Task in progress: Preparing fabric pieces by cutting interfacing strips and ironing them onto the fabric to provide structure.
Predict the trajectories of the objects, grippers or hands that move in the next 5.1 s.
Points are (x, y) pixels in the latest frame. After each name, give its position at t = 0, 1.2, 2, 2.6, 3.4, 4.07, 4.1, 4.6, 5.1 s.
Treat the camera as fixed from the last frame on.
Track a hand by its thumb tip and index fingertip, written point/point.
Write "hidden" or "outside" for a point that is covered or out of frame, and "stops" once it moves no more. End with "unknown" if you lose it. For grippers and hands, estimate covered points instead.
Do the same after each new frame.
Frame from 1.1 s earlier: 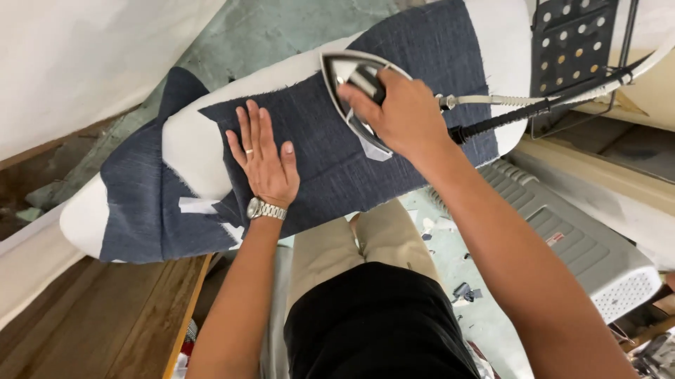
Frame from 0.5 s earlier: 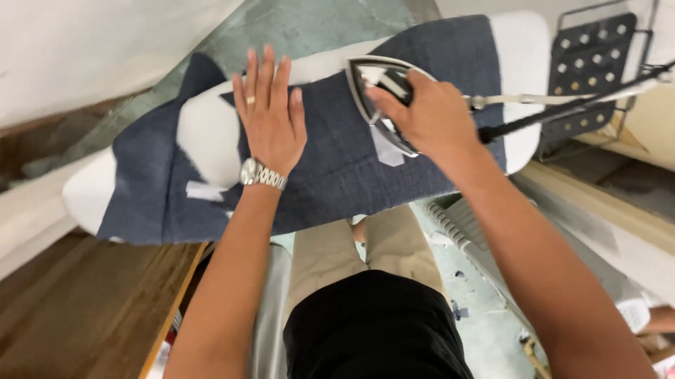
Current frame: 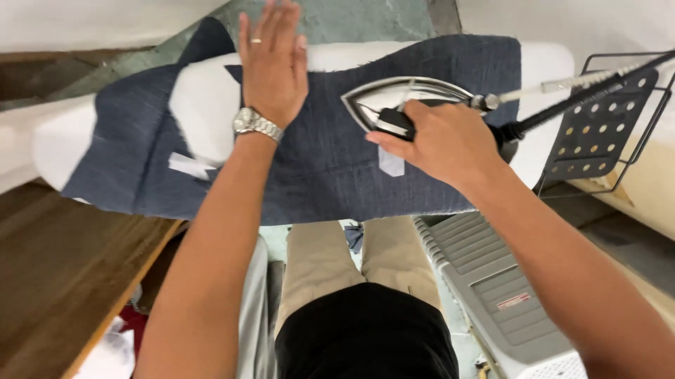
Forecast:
steam iron: (424, 119) (428, 141) (426, 117) (427, 110) (433, 135) (420, 163) (419, 167) (453, 200) (426, 171)
left hand: (298, 38)/(296, 5) (293, 131)/(289, 126) (292, 137)/(266, 107) (297, 140)/(281, 108) (297, 138)/(282, 110) (296, 138)/(281, 111) (294, 138)/(282, 113) (311, 126)/(301, 100) (356, 92)/(378, 70)
right hand: (374, 141)/(415, 121) (392, 172)/(426, 134) (394, 156)/(430, 124) (395, 136)/(435, 117) (401, 163)/(439, 141) (389, 188)/(426, 173) (386, 191)/(421, 174) (422, 221)/(452, 208) (396, 190)/(433, 189)

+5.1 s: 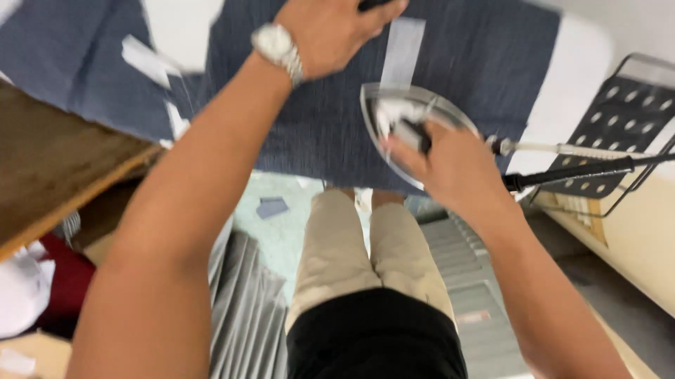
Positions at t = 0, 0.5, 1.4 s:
steam iron: (427, 137) (420, 91) (413, 98)
left hand: (370, 26)/(402, 2) (335, 53)/(332, 7) (329, 57)/(330, 7)
right hand: (389, 149)/(428, 163) (409, 40)/(429, 77) (426, 46)/(441, 88)

